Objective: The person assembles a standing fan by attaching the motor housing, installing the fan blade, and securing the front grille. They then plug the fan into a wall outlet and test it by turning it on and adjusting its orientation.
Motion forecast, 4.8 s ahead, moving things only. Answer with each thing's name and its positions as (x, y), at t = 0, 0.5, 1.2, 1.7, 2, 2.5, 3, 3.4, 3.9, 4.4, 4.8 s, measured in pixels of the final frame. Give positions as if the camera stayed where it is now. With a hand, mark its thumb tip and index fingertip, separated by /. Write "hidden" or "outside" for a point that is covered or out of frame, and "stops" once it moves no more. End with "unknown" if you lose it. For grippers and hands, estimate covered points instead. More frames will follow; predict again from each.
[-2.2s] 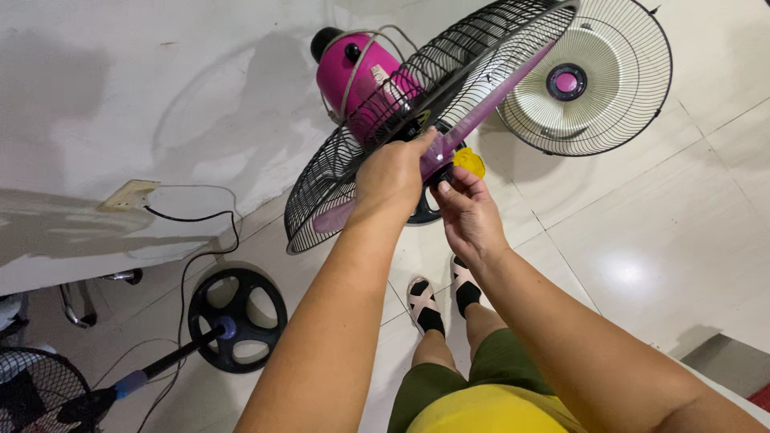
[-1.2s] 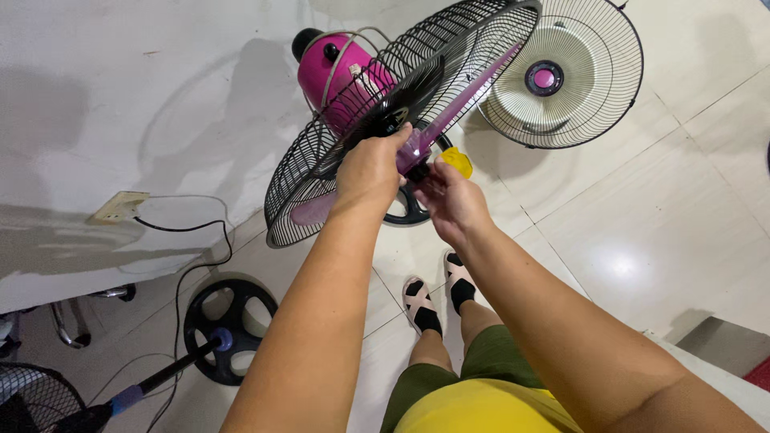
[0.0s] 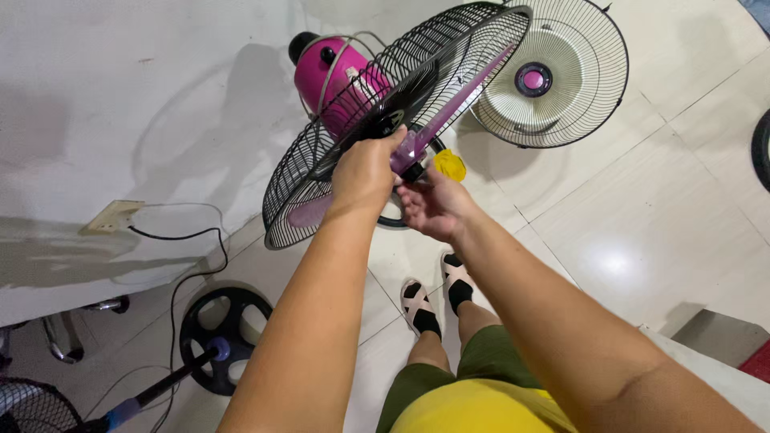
translucent purple fan blade: (407, 149) (407, 148) (408, 148) (398, 142) (389, 157) (394, 155) (396, 153) (397, 151) (403, 148) (411, 156) (423, 148)
left hand: (401, 140)/(407, 140) (393, 167)/(406, 125) (396, 171)/(408, 123) (392, 207)/(397, 156) (353, 188)/(302, 52) (375, 193)/(334, 68) (354, 153)/(329, 67) (353, 149)/(327, 65) (406, 230)/(383, 212) (394, 174)/(417, 134) (426, 174)/(431, 145)
right hand: (433, 161)/(407, 183) (429, 165)/(414, 174) (426, 162)/(419, 171) (405, 168)/(434, 145) (390, 168)/(420, 128) (407, 150)/(421, 137) (447, 158)/(426, 173) (408, 152)/(427, 142) (438, 158)/(424, 176) (428, 158)/(424, 166) (461, 164)/(448, 176)

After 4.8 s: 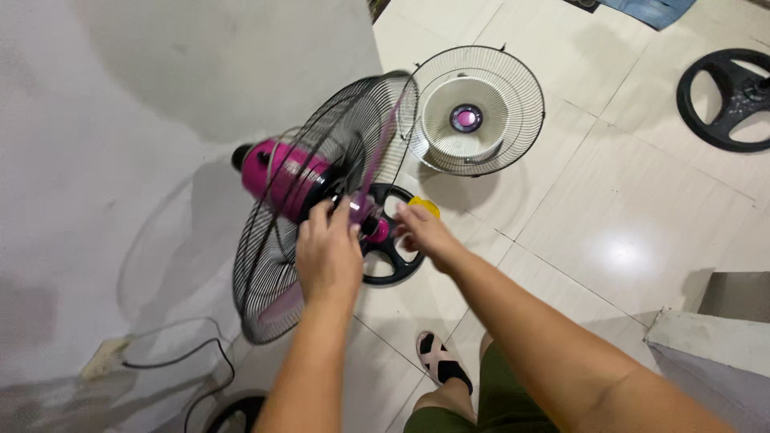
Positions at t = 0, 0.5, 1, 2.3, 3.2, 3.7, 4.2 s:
translucent purple fan blade: (357, 207) (327, 238) stops
black front fan grille with pink badge: (466, 118) (466, 118) (468, 102) (595, 115) (381, 253) (364, 259) (368, 256)
left hand: (356, 231)/(351, 206) (479, 166)/(475, 162) (481, 161)/(479, 161) (483, 48)/(478, 58) (187, 391)/(196, 381) (228, 389)/(228, 379) (247, 379)/(247, 371)
right hand: (401, 207)/(396, 221) (471, 168)/(476, 167) (505, 165)/(497, 156) outside (304, 42)/(304, 63) (225, 171)/(237, 166) (222, 195)/(225, 186)

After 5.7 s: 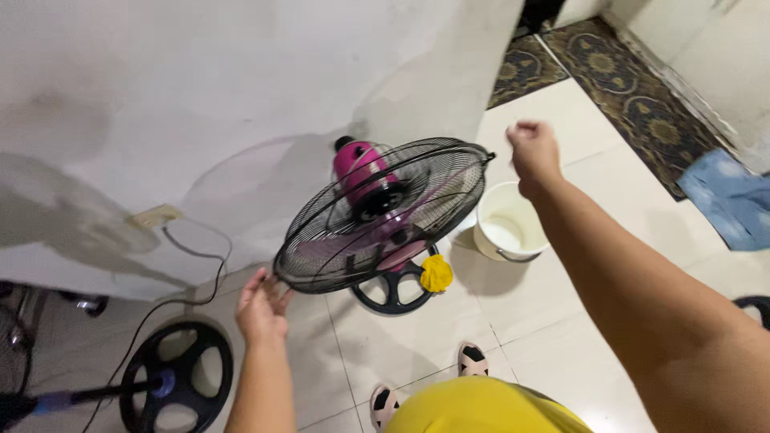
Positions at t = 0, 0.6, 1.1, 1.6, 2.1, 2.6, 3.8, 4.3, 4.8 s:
black front fan grille with pink badge: (399, 247) (400, 243) (403, 239) (404, 239) (404, 236) (397, 245) (375, 239) (370, 237) (356, 236)
left hand: (267, 280)/(262, 272) (268, 271)/(271, 271) (271, 241)/(271, 240) (267, 242)/(264, 246) (268, 244)/(260, 249) (261, 246)/(255, 251) (277, 258)/(280, 254) (283, 266)/(286, 265) (275, 271)/(277, 263)
right hand: (508, 130)/(515, 126) (486, 156)/(483, 162) (482, 157)/(479, 158) (482, 155)/(479, 159) (485, 158)/(473, 147) (430, 144)/(418, 117) (328, 184)/(335, 166) (328, 182)/(334, 167) (326, 192)/(326, 167)

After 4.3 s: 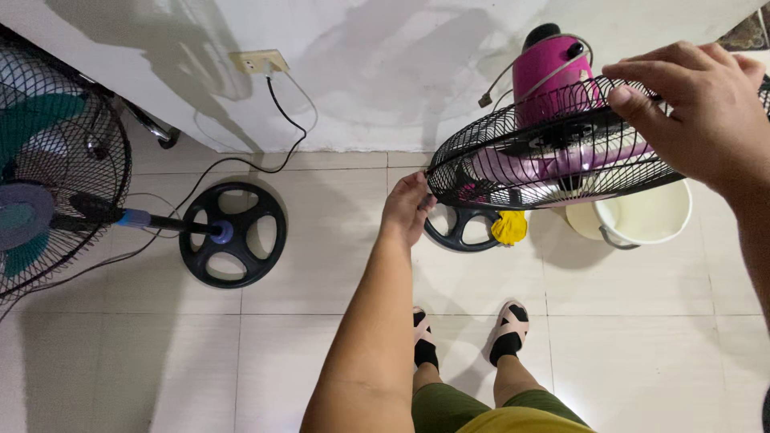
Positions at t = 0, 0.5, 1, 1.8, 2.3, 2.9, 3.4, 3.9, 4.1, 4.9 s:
black front fan grille with pink badge: (577, 186) (601, 182) (605, 197) (541, 208) (536, 210) (600, 191) (566, 213) (540, 211) (542, 209) (522, 199)
left hand: (420, 178)/(421, 177) (414, 179)/(415, 171) (702, 211)/outside (679, 192)/(722, 118) (714, 192)/outside (394, 197)/(393, 187) (462, 192)/(470, 187) (467, 174)/(474, 166) (467, 169)/(473, 160) (459, 167)/(464, 157)
right hand: (617, 96)/(623, 79) (616, 108)/(617, 75) outside/(759, 191) (643, 158)/(625, 152) (625, 180)/(607, 181) (660, 94)/(657, 77) (628, 64)/(633, 66) (611, 59)/(613, 60) (612, 57)/(614, 60) (622, 50)/(620, 57)

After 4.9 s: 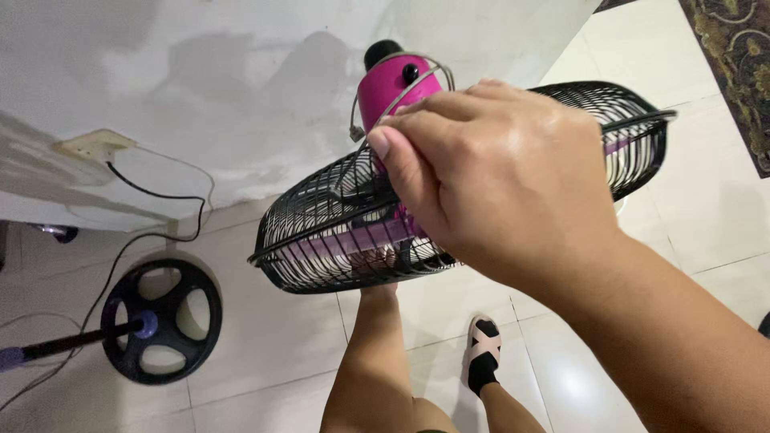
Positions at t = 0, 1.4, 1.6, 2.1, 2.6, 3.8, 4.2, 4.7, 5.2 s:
black front fan grille with pink badge: (427, 243) (419, 260) stops
yellow cloth: (462, 243) (462, 243) (462, 243) (462, 243) (446, 239) outside hidden hidden hidden
white plastic bucket: (592, 191) (592, 191) (592, 191) (592, 191) (578, 199) outside outside hidden hidden
left hand: (355, 215)/(362, 198) (708, 308)/(740, 295) (589, 293)/(605, 279) (480, 277)/(475, 263) (463, 275)/(446, 250) outside unknown
right hand: (376, 136)/(391, 135) outside (717, 276)/(701, 267) (591, 244)/(596, 230) (559, 238)/(558, 236) outside unknown

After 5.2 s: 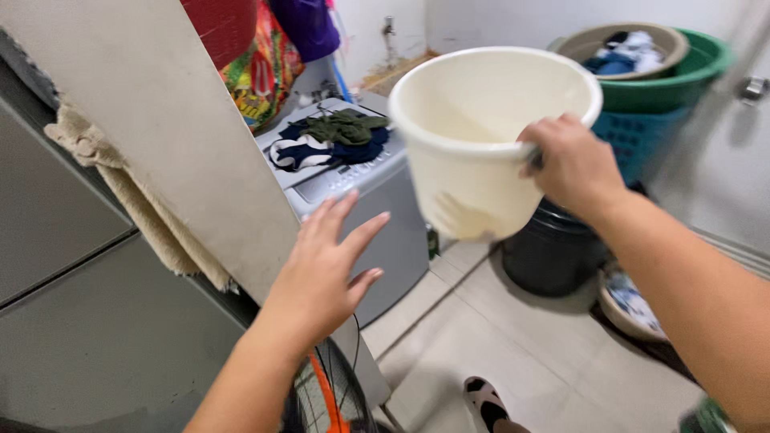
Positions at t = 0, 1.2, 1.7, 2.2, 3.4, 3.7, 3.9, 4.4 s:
white plastic bucket: (487, 138) (452, 125) hidden hidden hidden hidden hidden hidden
left hand: (380, 273)/(384, 215) (340, 225)/(342, 197) outside unknown
right hand: (527, 169)/(527, 145) (421, 147)/(431, 106) outside/(47, 363) unknown

